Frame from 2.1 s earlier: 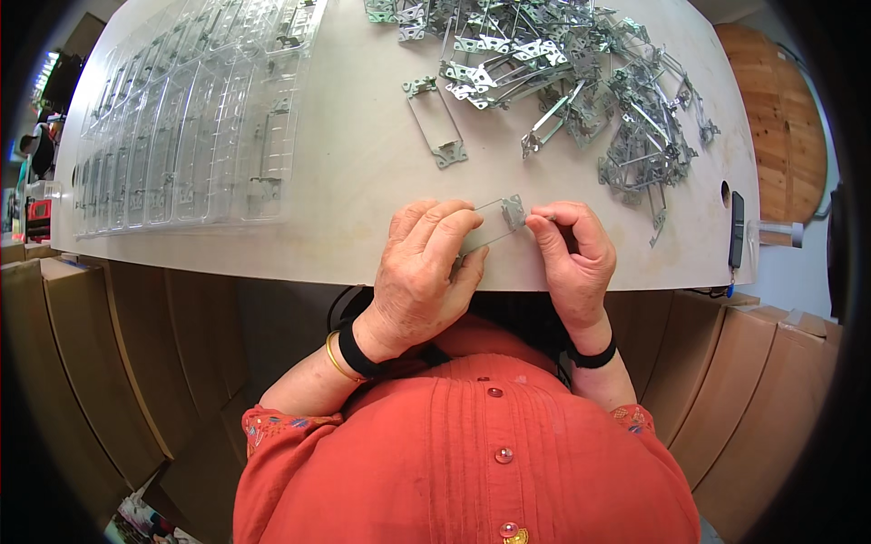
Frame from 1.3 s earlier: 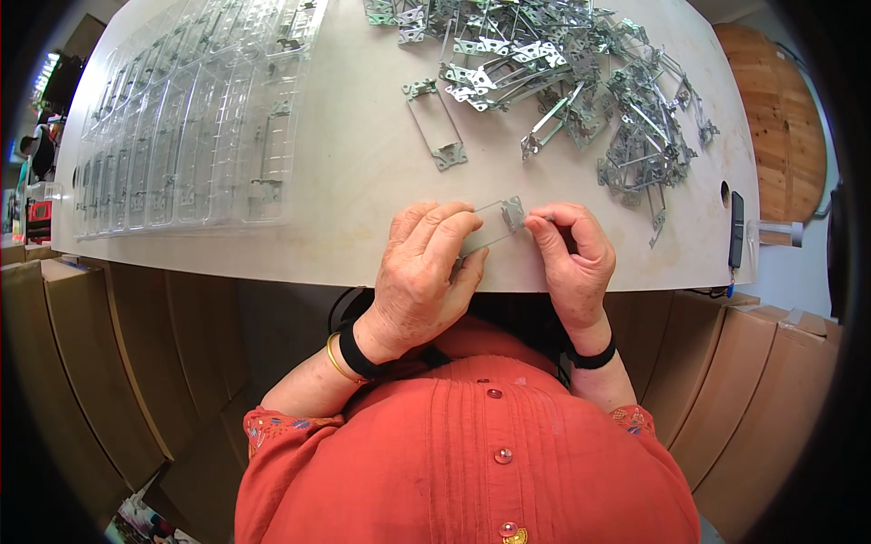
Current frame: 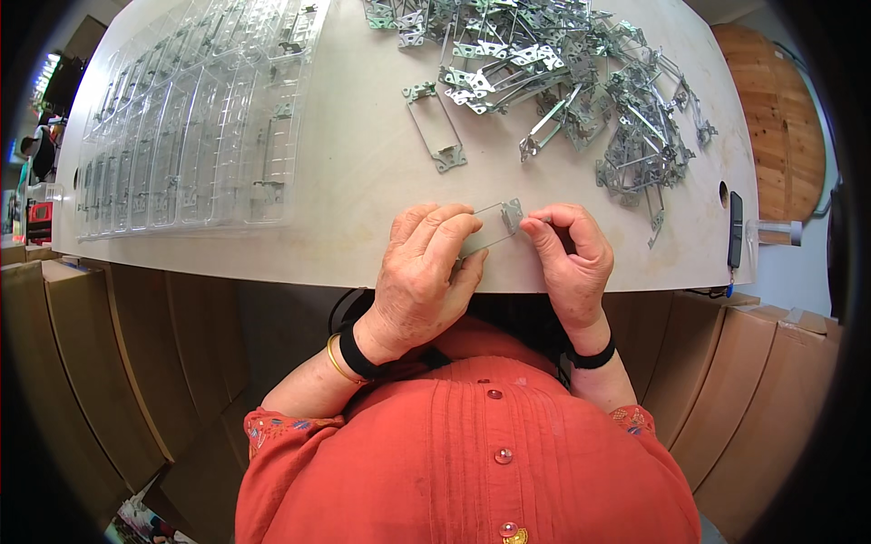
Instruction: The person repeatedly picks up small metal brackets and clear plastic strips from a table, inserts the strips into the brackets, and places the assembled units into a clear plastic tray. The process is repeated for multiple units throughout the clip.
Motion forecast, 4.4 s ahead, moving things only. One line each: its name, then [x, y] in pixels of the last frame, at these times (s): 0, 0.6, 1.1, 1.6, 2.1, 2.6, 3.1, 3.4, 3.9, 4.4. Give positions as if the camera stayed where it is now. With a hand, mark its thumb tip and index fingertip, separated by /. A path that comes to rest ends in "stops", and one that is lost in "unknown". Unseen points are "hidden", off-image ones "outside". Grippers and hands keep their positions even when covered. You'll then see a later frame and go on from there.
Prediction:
rectangular metal bracket: [485, 228] [485, 229] [486, 229] [487, 228] [491, 230] [486, 232] [484, 233] [480, 231] [478, 235] [453, 210]
right hand: [525, 223]/[535, 218] [530, 222]/[534, 210] [529, 223]/[534, 213] [531, 222]/[537, 213] [533, 228]/[544, 220] [538, 230]/[549, 221] [547, 218]/[552, 206] [541, 220]/[545, 208] stops

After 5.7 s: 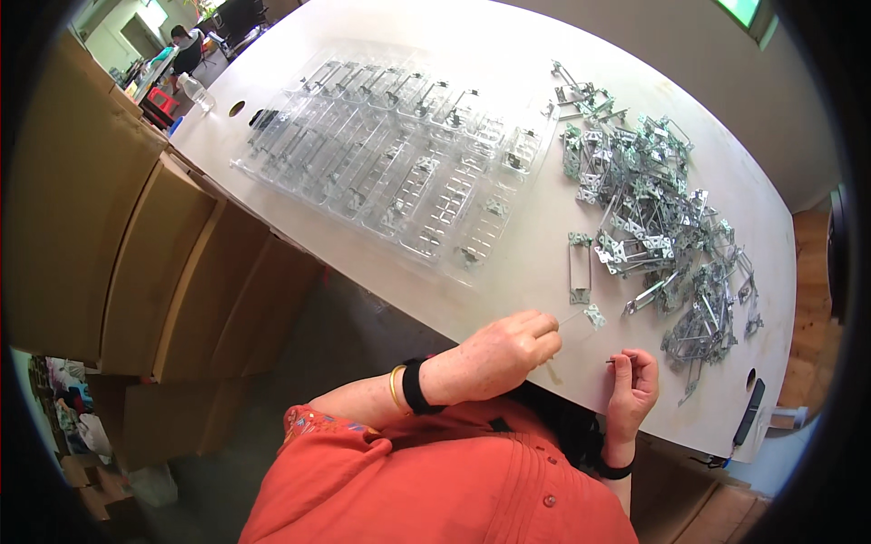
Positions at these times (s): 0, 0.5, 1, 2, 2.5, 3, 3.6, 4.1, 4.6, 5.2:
rectangular metal bracket: [569, 330] [487, 234] [448, 200] [445, 210] stops
rectangular metal bracket: [580, 268] [580, 268] [580, 268] [580, 268] [580, 268] [580, 268] [580, 268] [580, 268] [580, 267] [577, 303]
left hand: [533, 352]/[547, 347] [460, 279]/[472, 268] [423, 246]/[434, 231] [427, 246]/[442, 229] [432, 241]/[437, 224] [439, 237]/[436, 217] [533, 351]/[539, 341] [535, 341]/[542, 329] [560, 344]/[578, 303] [570, 361]/[587, 325]
right hand: [621, 358]/[624, 353] [624, 359]/[627, 356] [622, 363]/[626, 360] [623, 361]/[628, 359] [624, 361]/[628, 358] [625, 360]/[629, 358] [622, 360]/[626, 358] [611, 360]/[615, 358] [599, 363]/[605, 360] [595, 365]/[603, 362]

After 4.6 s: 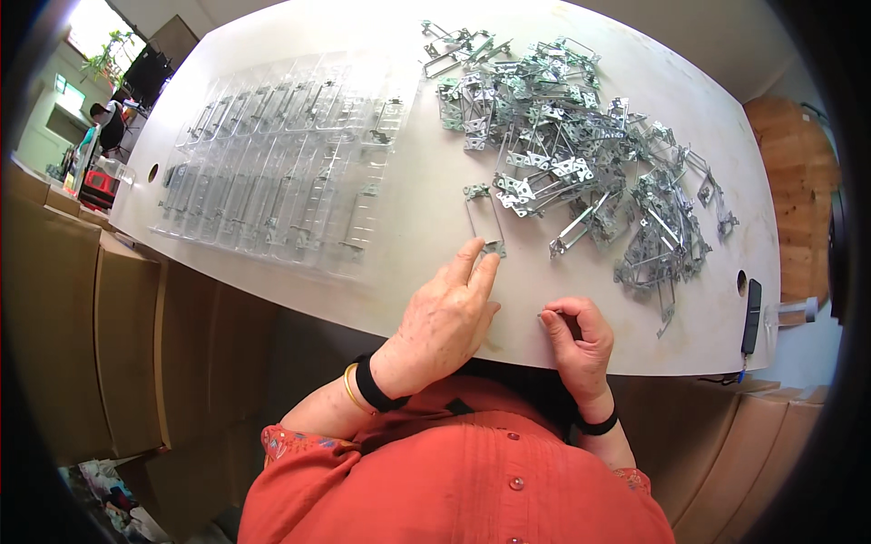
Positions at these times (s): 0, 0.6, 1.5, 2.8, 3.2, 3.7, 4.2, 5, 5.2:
rectangular metal bracket: [485, 220] [495, 259] [506, 299] [516, 311] stops
small dark metal pin: [548, 314] [547, 314] [548, 312] [574, 304] [565, 304] stops
left hand: [491, 307]/[494, 259] [507, 322]/[513, 279] [475, 309]/[484, 274] [487, 318]/[494, 303] [493, 312]/[491, 290] [497, 313]/[494, 291] [497, 319]/[493, 292] [501, 328]/[498, 293] [502, 329]/[498, 294]
right hand: [546, 314]/[551, 310] [540, 318]/[547, 313] [543, 315]/[550, 310] [571, 306]/[575, 297] [561, 307]/[565, 298] [558, 306]/[562, 299] stops

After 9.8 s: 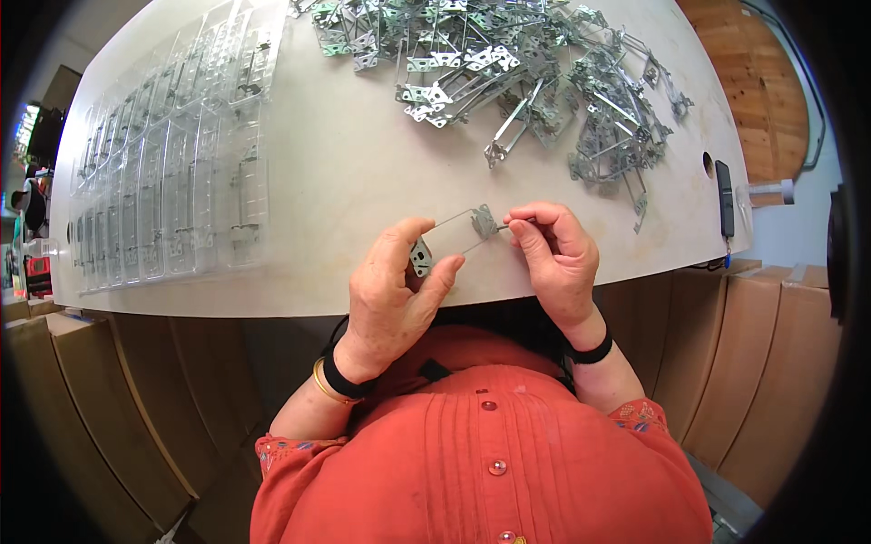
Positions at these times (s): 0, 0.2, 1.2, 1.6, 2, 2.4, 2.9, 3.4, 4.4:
left hand: [454, 258]/[429, 222] [455, 262]/[429, 225] [461, 261]/[434, 225] [462, 257]/[435, 224] [462, 257]/[435, 223] [463, 257]/[435, 222] [463, 260]/[435, 225] [459, 261]/[433, 225] [421, 244]/[419, 211]

